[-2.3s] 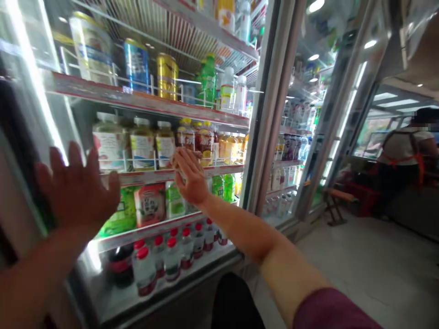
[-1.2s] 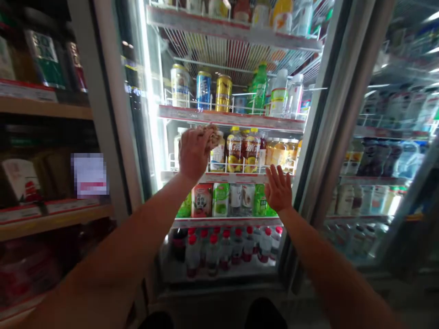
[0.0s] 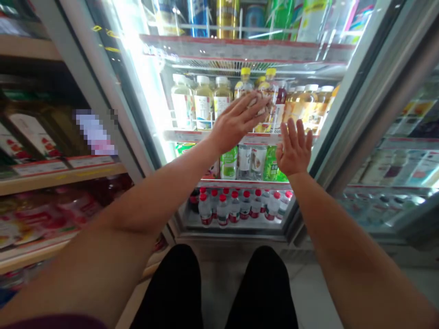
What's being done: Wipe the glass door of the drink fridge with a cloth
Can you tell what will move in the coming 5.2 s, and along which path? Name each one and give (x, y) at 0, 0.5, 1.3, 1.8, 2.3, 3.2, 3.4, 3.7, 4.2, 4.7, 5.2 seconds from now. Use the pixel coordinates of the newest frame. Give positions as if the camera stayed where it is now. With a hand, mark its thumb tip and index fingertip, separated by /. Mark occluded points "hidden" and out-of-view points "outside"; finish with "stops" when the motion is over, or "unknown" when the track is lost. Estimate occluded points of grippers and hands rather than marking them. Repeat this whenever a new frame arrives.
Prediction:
crumpled beige patterned cloth: (257, 106) (226, 95) (194, 144) (169, 153) (168, 130) (236, 128) (240, 76) (253, 119) (212, 109) (179, 101) (149, 110)
left hand: (255, 112)/(267, 104) (227, 119)/(243, 104) (194, 148)/(204, 137) (175, 157)/(179, 141) (176, 135)/(175, 118) (232, 130)/(246, 121) (239, 100)/(252, 84) (251, 127)/(268, 118) (209, 124)/(225, 115) (181, 118)/(195, 107) (156, 127)/(163, 112)

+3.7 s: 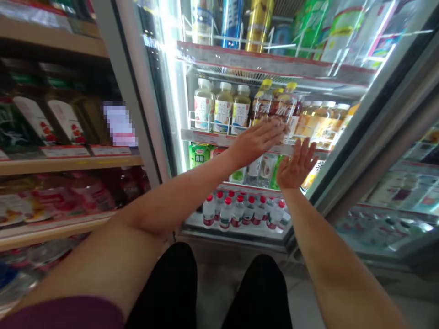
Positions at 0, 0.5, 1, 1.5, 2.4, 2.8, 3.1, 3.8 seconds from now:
crumpled beige patterned cloth: (273, 128) (236, 114) (207, 104) (178, 110) (199, 64) (254, 101) (282, 124) (253, 137)
left hand: (270, 136)/(287, 129) (232, 128)/(248, 122) (206, 120)/(220, 111) (182, 125)/(190, 113) (206, 82)/(213, 63) (249, 117)/(267, 109) (271, 133)/(298, 118) (212, 116)/(216, 89)
right hand: (287, 158)/(298, 139) (287, 158)/(300, 138) (288, 158)/(301, 139) (287, 158)/(300, 139) (287, 158)/(297, 140) (287, 158)/(295, 141) (293, 138)/(300, 115) (253, 148)/(242, 135)

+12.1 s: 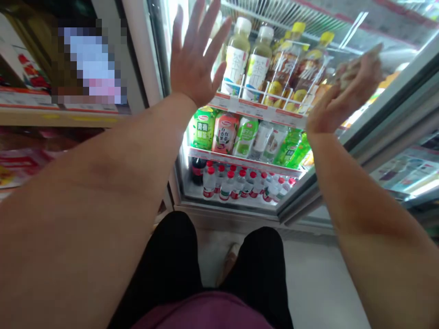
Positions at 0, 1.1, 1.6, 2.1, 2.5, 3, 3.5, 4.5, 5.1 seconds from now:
crumpled beige patterned cloth: (355, 73) (337, 98) (334, 75) (329, 47) (325, 18) outside outside outside outside
right hand: (338, 82)/(357, 56) (328, 107)/(344, 81) unknown

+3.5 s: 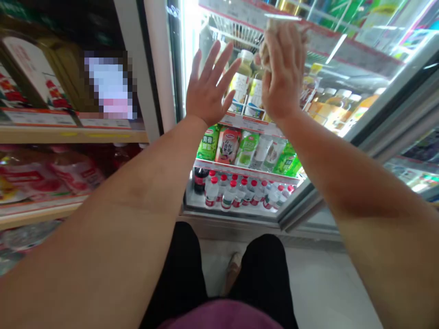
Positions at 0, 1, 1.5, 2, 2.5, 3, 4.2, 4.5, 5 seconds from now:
crumpled beige patterned cloth: (280, 46) (270, 20) (296, 26) (318, 32) (351, 57) (384, 78) (310, 163) (317, 120) (267, 106)
right hand: (271, 61)/(271, 28) (262, 29)/outside (274, 8)/outside (311, 37)/(321, 2) (341, 65)/(359, 30) (368, 85)/(393, 67) (302, 167)/(315, 153) (305, 133)/(319, 111) (257, 119)/(257, 96)

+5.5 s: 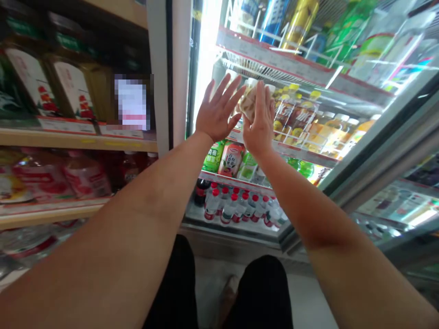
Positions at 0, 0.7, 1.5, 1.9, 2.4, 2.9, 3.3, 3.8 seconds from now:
crumpled beige patterned cloth: (252, 102) (248, 103) (257, 89) (251, 87) (262, 53) (275, 51) (273, 69) (269, 65)
left hand: (244, 115)/(249, 88) (240, 116)/(243, 98) (252, 108)/(261, 93) (251, 106)/(257, 95) (255, 76)/(265, 60) (265, 69)/(286, 56) (264, 82)/(276, 69) (267, 86)/(275, 77)
right hand: (248, 115)/(254, 82) (305, 99)/(322, 70) (312, 108)/(316, 79) stops

